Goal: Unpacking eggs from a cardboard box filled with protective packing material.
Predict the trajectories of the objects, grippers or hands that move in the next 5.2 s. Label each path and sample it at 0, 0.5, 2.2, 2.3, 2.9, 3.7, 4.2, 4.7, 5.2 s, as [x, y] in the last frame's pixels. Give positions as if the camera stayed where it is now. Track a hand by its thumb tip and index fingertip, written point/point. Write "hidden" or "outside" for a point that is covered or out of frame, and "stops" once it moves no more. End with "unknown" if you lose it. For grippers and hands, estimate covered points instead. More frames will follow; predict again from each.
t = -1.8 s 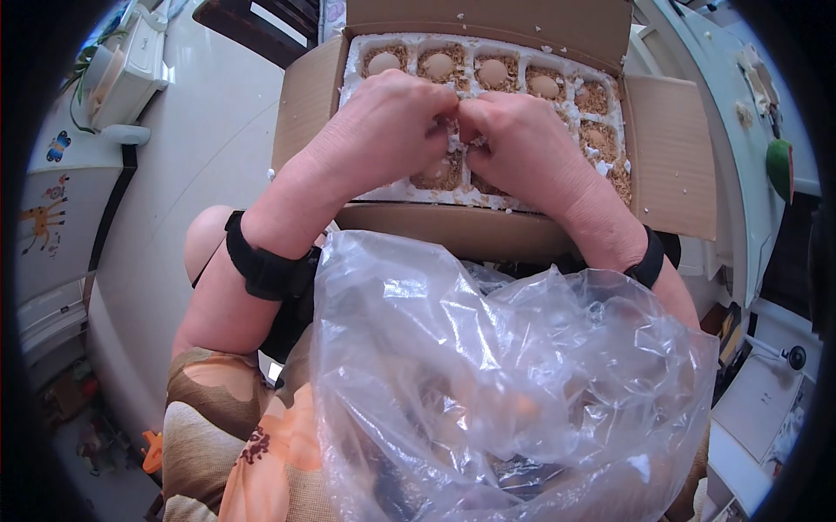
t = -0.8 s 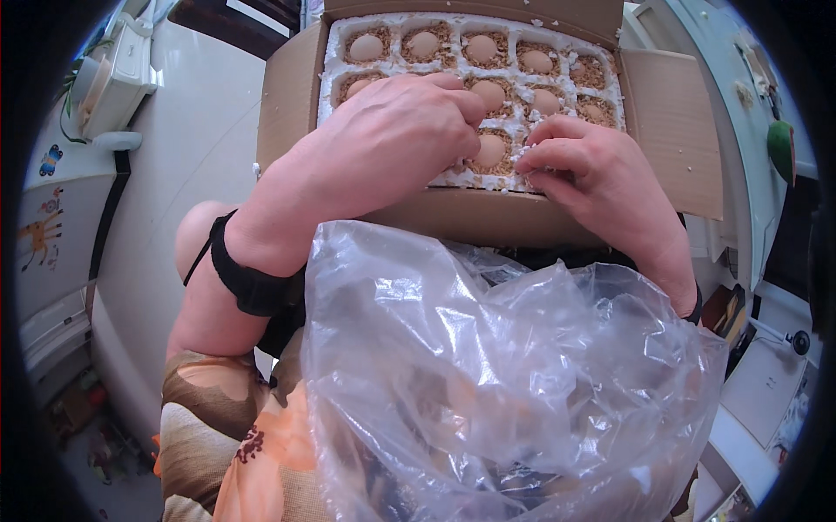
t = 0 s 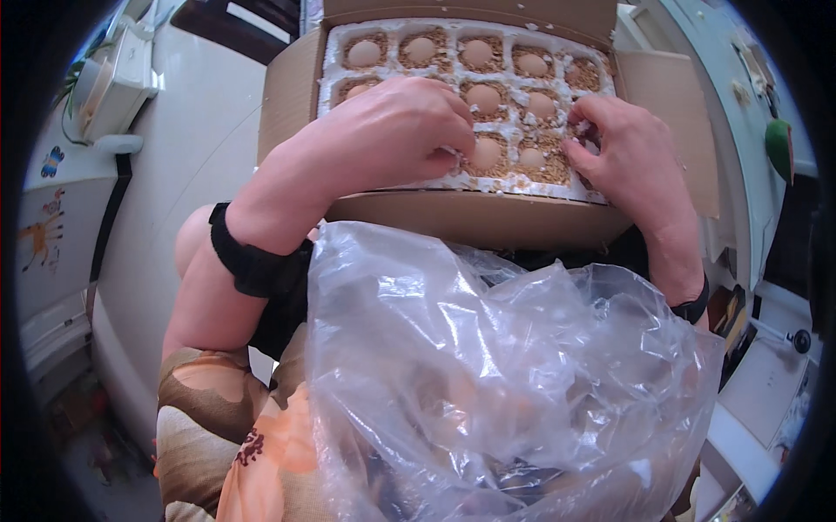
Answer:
left hand: [444, 156]/[460, 152] [444, 159]/[456, 154] [402, 68]/[415, 50] [391, 60]/[401, 42] [379, 71]/[394, 53] [375, 79]/[403, 61] [376, 87]/[399, 69] [380, 53]/[397, 37] [384, 78]/[395, 63]
right hand: [572, 139]/[581, 121] [570, 137]/[573, 120] [573, 127]/[574, 117] [574, 126]/[575, 116] [468, 69]/[449, 57] [480, 67]/[448, 60] [461, 79]/[445, 71] [478, 69]/[467, 61] [428, 69]/[426, 68]

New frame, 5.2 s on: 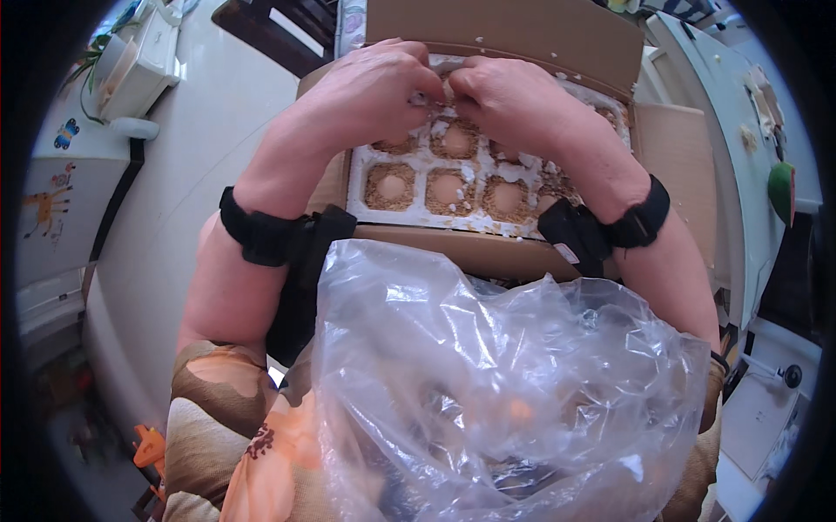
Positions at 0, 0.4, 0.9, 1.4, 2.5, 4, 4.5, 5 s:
left hand: [419, 109]/[431, 94] [427, 101]/[440, 93] [420, 109]/[435, 91] [434, 99]/[442, 86] [432, 93]/[428, 87] [430, 157]/[421, 135] [452, 201]/[458, 169] [467, 223]/[473, 209]
right hand: [462, 104]/[458, 102] [492, 116]/[492, 109] [505, 126]/[484, 102] [492, 103]/[488, 99] [498, 116]/[492, 106] [505, 199]/[502, 188] [497, 187]/[505, 171] [493, 181]/[496, 167]

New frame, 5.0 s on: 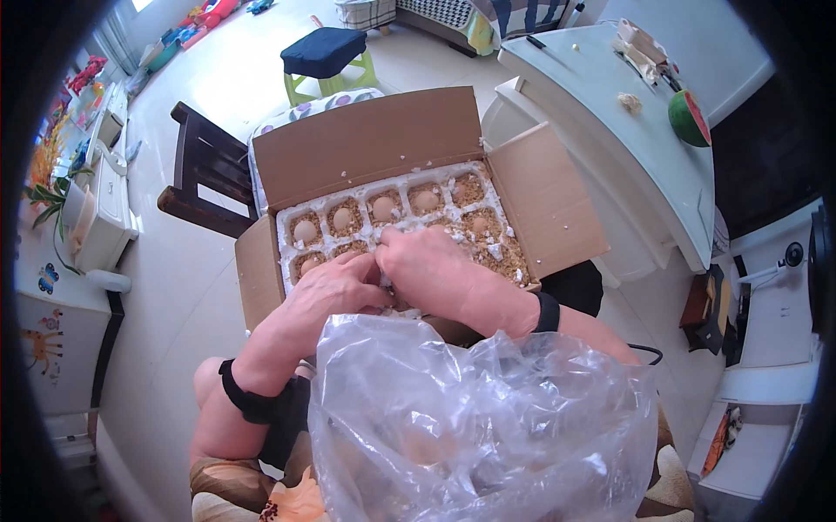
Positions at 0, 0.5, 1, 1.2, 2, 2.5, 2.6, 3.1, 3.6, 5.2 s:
left hand: [379, 319]/[382, 307] [373, 319]/[387, 310] [374, 312]/[393, 306] [371, 313]/[395, 307] [388, 302]/[390, 295] [394, 288]/[402, 268] [395, 289]/[403, 266] [406, 274]/[401, 265] [356, 242]/[357, 225] [342, 239]/[346, 228]
right hand: [397, 277]/[395, 265] [423, 277]/[426, 265] [432, 268]/[432, 255] [422, 268]/[418, 256] [437, 245]/[432, 240] [424, 237]/[419, 225] [422, 242]/[417, 230] [421, 233]/[425, 228] [409, 215]/[409, 208] [461, 203]/[464, 194]

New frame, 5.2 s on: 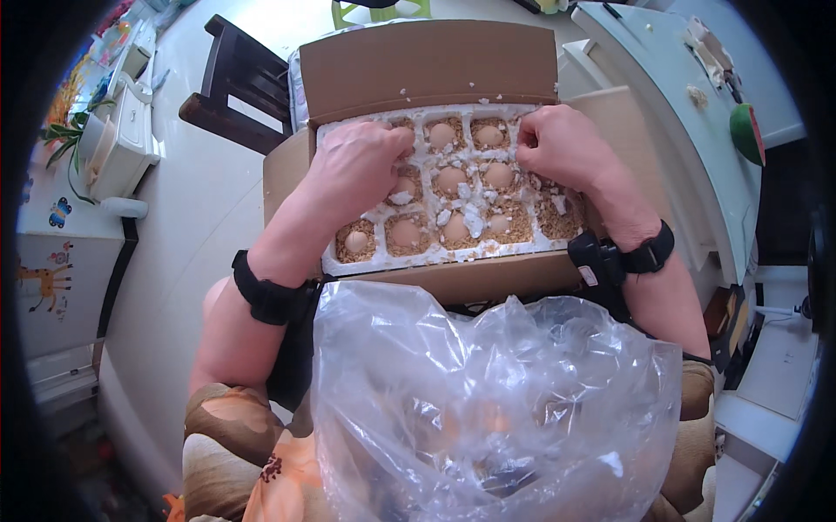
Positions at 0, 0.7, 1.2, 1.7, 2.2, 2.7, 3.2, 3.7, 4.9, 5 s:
left hand: [386, 165]/[393, 154] [382, 154]/[387, 153] [366, 164]/[383, 151] [366, 167]/[387, 154] [376, 160]/[386, 152] [381, 186]/[386, 180] [378, 208]/[376, 199] [380, 197]/[381, 191] [421, 186]/[456, 146] [445, 185]/[466, 151]
right hand: [523, 148]/[526, 140] [527, 138]/[525, 129] [515, 143]/[517, 134] [518, 150]/[516, 136] [520, 146]/[518, 139] [503, 199]/[489, 186] [496, 200]/[496, 189] [543, 181]/[542, 166] [508, 167]/[496, 150] [478, 162]/[468, 142]

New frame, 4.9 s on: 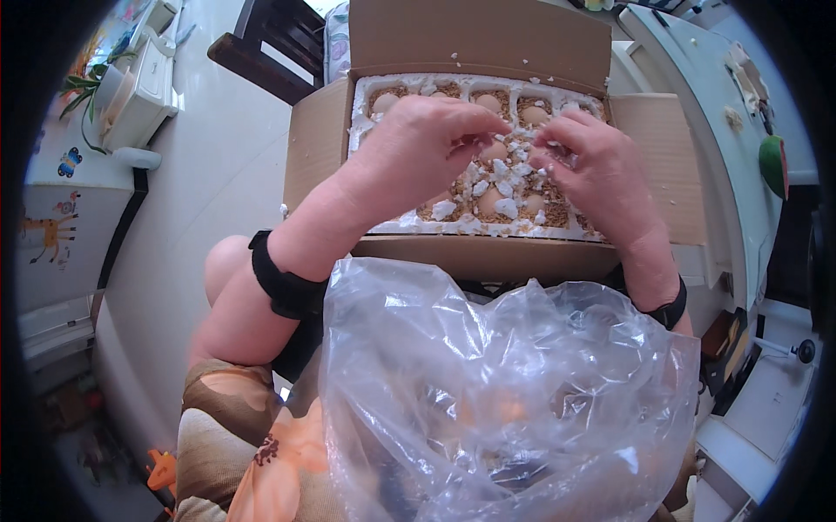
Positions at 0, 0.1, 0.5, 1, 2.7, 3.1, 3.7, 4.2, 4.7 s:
left hand: [460, 156]/[501, 120] [486, 158]/[511, 127] [492, 117]/[504, 84] [458, 146]/[494, 110] [337, 135]/[323, 93] [342, 144]/[334, 106] [347, 142]/[338, 124] [355, 147]/[329, 100] [322, 204]/[310, 203]
right hand: [551, 151]/[541, 131] [524, 139]/[517, 118] [524, 145]/[520, 132] [554, 128]/[543, 104] [629, 166]/[620, 130] [643, 151]/[639, 112] [593, 78]/[593, 51] [583, 93]/[590, 86] [573, 90]/[579, 90]

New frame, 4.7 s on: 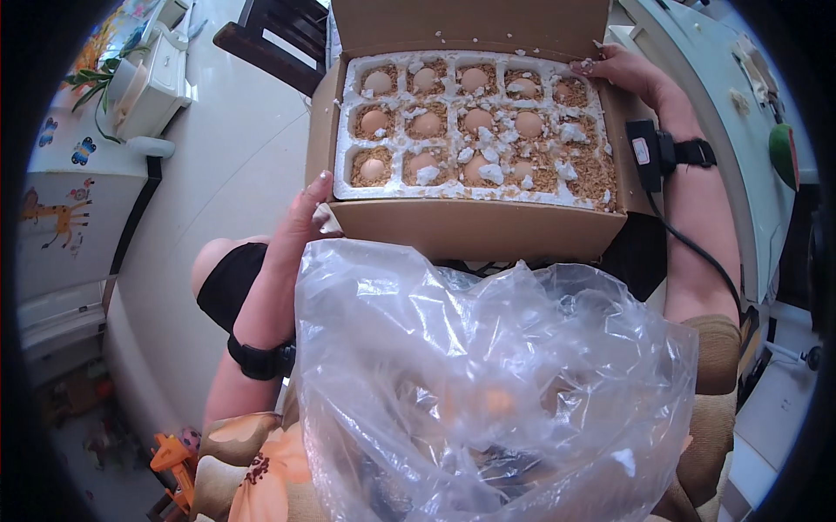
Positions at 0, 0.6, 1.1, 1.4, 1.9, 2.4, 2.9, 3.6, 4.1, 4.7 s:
cardboard box with foam egg tray: [475, 133] [477, 133] [499, 120] [487, 54] [459, 30] [440, 12] [441, 29] stops
left hand: [321, 179]/[313, 182] [322, 179]/[291, 129] [359, 108]/[311, 44] [355, 44]/outside [335, 51]/[307, 10] [316, 36]/[283, 3] [427, 28]/outside [449, 49]/outside [451, 49]/outside [461, 49]/outside
right hand: [572, 71]/[580, 72] [590, 61]/[581, 42] [636, 37]/[637, 16] outside outside outside outside [578, 16]/[592, 2] [512, 124]/[510, 97] [506, 102]/[511, 80]

